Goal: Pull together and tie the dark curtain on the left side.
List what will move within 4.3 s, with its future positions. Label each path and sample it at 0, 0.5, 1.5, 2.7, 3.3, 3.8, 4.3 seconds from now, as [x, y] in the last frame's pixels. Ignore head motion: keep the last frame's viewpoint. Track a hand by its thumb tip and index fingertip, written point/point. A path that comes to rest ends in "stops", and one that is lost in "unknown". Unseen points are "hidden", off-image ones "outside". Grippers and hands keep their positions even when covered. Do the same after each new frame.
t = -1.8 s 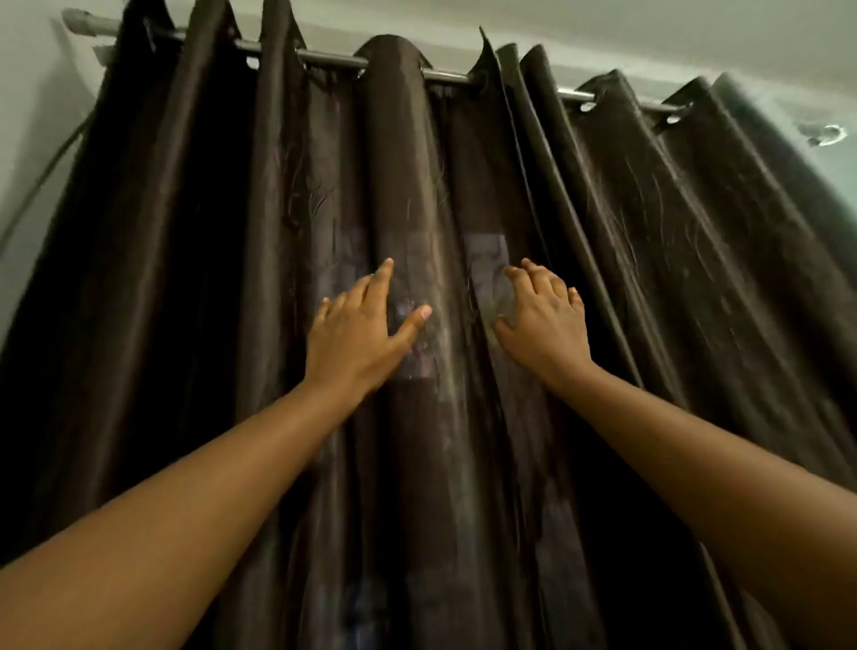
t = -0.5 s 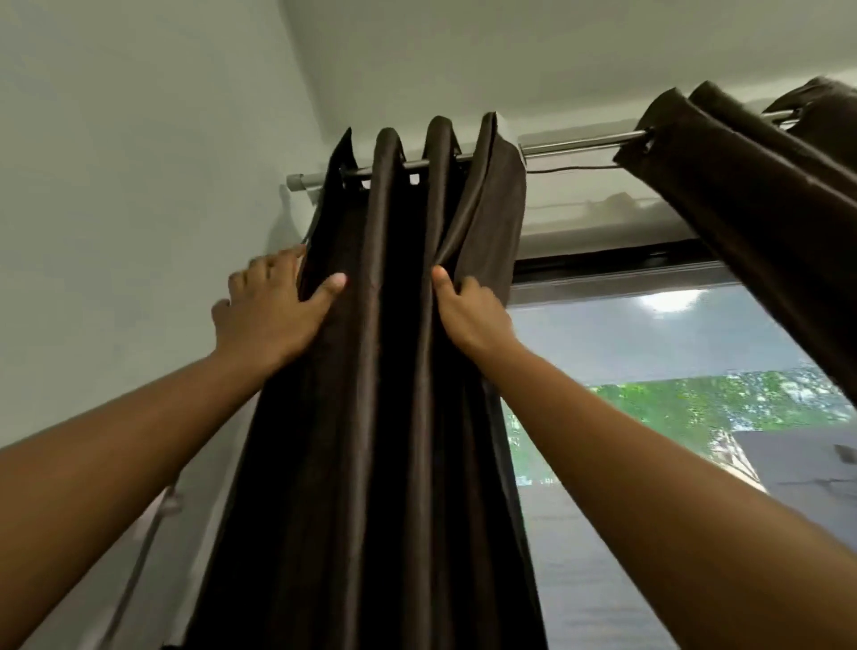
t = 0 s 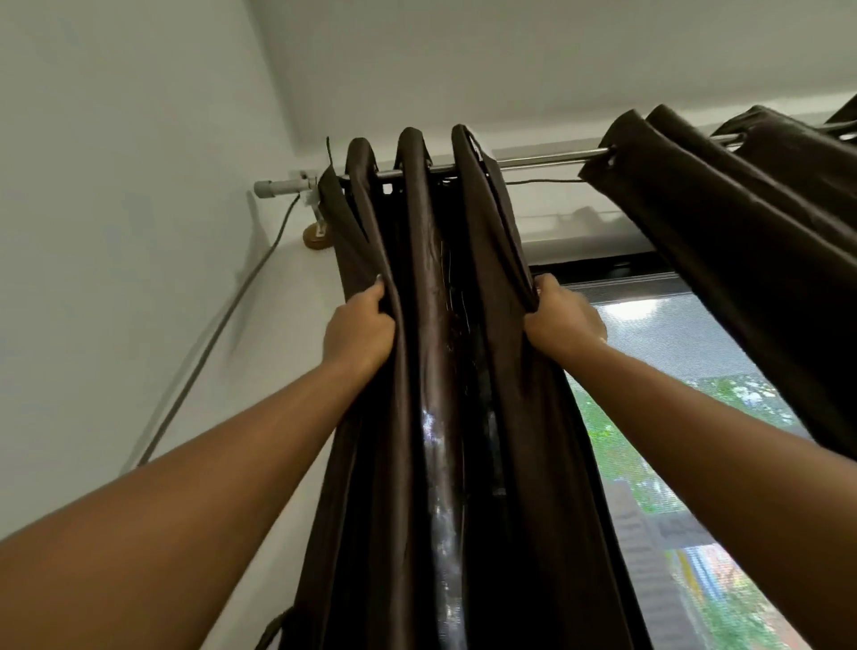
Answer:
dark brown curtain: [449, 375] [630, 369] [793, 579] outside outside outside outside
left hand: [377, 315]/[388, 273] [563, 305]/[556, 288] outside/[649, 559] outside outside outside outside
right hand: [538, 313]/[538, 292] [617, 295]/[611, 293] [686, 610]/[663, 527] outside outside/[637, 632] outside outside

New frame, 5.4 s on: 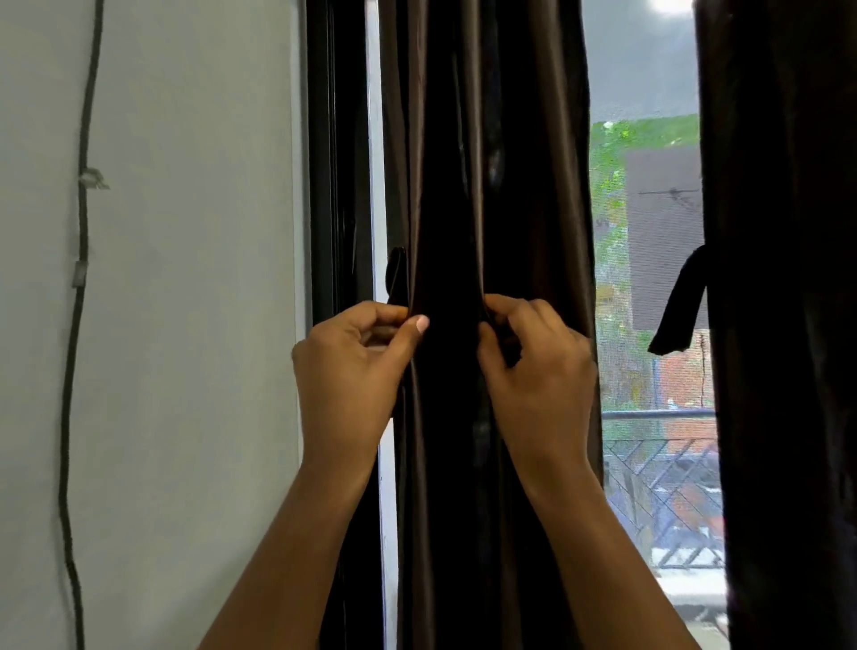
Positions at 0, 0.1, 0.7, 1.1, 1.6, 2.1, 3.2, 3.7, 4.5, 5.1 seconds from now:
dark brown curtain: [482, 315] [478, 314] [509, 311] [508, 316] [504, 322] [474, 314] [497, 321] [523, 324] [576, 315] [577, 323]
left hand: [425, 313]/[414, 303] [432, 311]/[421, 298] [444, 321]/[446, 305] [442, 311]/[440, 307] [391, 317]/[384, 305] [412, 319]/[404, 307] [442, 328]/[442, 314] [470, 327]/[454, 310] [564, 333]/[552, 318] [567, 318]/[561, 324]
right hand: [484, 324]/[485, 296] [472, 328]/[470, 298] [455, 341]/[453, 295] [448, 357]/[439, 330] [522, 291]/[623, 214] [492, 315]/[519, 243] [454, 367]/[446, 325] [573, 342]/[609, 284] [576, 348]/[569, 316] [576, 355]/[574, 326]

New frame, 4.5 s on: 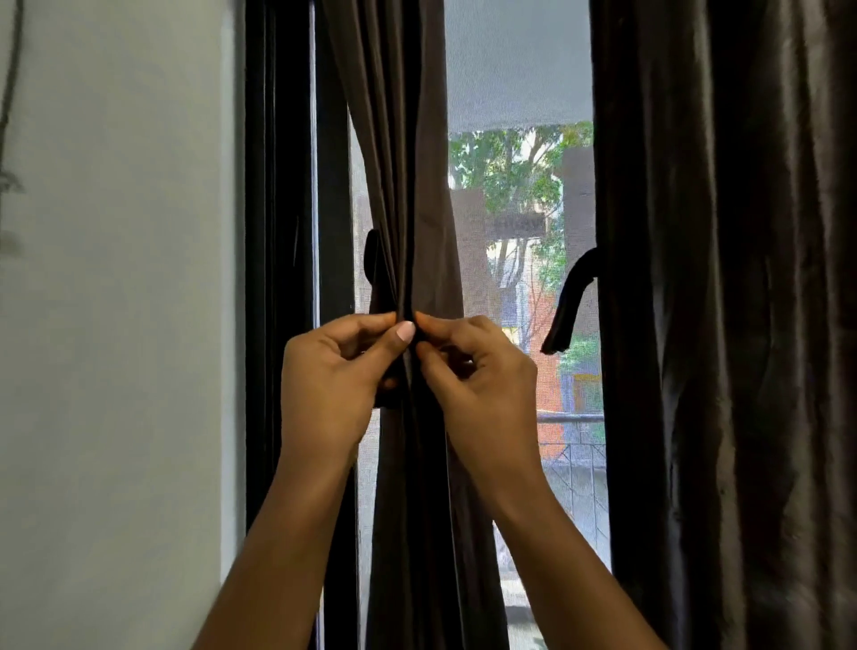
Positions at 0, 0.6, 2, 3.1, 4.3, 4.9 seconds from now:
dark brown curtain: [422, 308] [412, 316] [373, 323] [407, 316] [338, 314] [393, 319]
left hand: [408, 325]/[403, 311] [400, 310]/[396, 317] [335, 317]/[330, 330] [398, 321]/[398, 311] [304, 319]/[295, 318] [347, 325]/[334, 308]
right hand: [420, 341]/[412, 309] [412, 347]/[409, 319] [417, 323]/[417, 320] [417, 345]/[407, 302] [375, 334]/[384, 324] [441, 321]/[444, 321]

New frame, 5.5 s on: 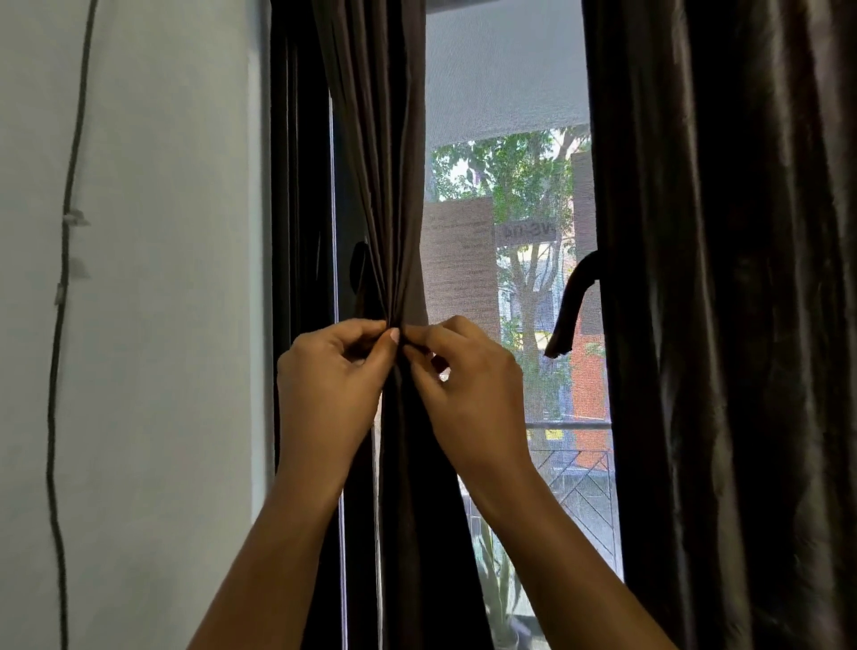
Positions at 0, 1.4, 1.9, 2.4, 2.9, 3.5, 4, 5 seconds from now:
dark brown curtain: [402, 322] [324, 322] [321, 322] [371, 327] [391, 320] [368, 328] [311, 318] [327, 320]
left hand: [394, 329]/[389, 313] [277, 327]/[262, 314] [280, 327]/[264, 314] [327, 328]/[309, 313] [364, 330]/[349, 315] [328, 325]/[316, 306] [303, 327]/[294, 312] [316, 340]/[314, 334]
right hand: [405, 341]/[395, 325] [389, 327]/[398, 321] [342, 339]/[347, 332] [426, 330]/[435, 331] [420, 324]/[423, 327] [410, 305]/[424, 326] [325, 358]/[327, 341] [328, 355]/[317, 342]

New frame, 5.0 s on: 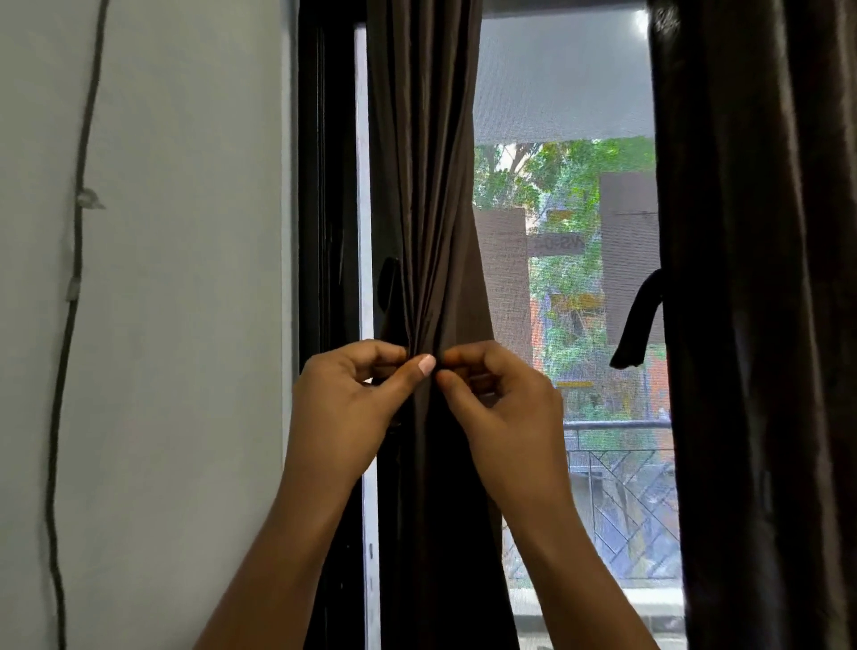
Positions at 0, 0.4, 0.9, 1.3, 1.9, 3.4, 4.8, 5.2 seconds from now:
dark brown curtain: [439, 335] [436, 340] [407, 343] [401, 342] [422, 346] [433, 319] [430, 282] [430, 285]
dark fabric tie-back strap: [390, 295] [390, 295] [390, 295] [390, 295] [390, 295] [390, 295] [455, 310] [466, 297]
left hand: [427, 357]/[418, 349] [420, 363]/[421, 360] [391, 346]/[386, 356] [350, 342]/[337, 334] [421, 360]/[402, 334] [415, 330]/[417, 303] [433, 260]/[461, 235] [449, 273]/[428, 240]
right hand: [439, 372]/[436, 360] [433, 383]/[426, 342] [468, 344]/[480, 312] [449, 358]/[456, 368] [433, 370]/[428, 337] [428, 332]/[433, 313] [428, 316]/[442, 315] [430, 320]/[455, 284]

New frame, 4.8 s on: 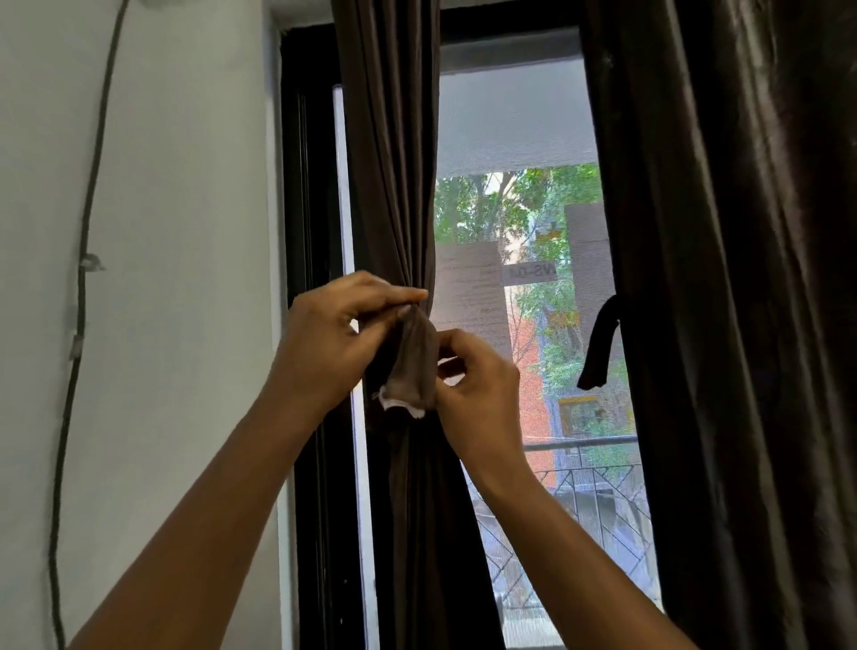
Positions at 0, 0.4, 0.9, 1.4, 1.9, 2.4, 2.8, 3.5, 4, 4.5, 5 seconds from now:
dark brown curtain: [406, 322] [407, 324] [399, 321] [393, 312] [386, 315] [405, 311] stops
dark fabric tie-back strap: [410, 359] [424, 344] [422, 333] [420, 332] [417, 334] [434, 345] [447, 328] [492, 286] [470, 301] [434, 307] [396, 320]
left hand: [402, 306]/[425, 283] [419, 315]/[399, 287] [420, 304]/[402, 282] [397, 299]/[399, 269] [391, 298]/[372, 284] [414, 330]/[409, 310] [431, 313]/[430, 305] [492, 316]/[482, 285] [443, 278]/[458, 276] [425, 306]/[427, 291] [384, 326]/[398, 314]
right hand: [402, 355]/[414, 354] [404, 359]/[424, 325] [389, 356]/[397, 334] [454, 324]/[449, 306] [453, 322]/[452, 330] [442, 335]/[440, 332] [454, 339]/[444, 333] [453, 277]/[472, 274] [463, 316]/[468, 300] [416, 330]/[422, 293] [423, 313]/[425, 294]

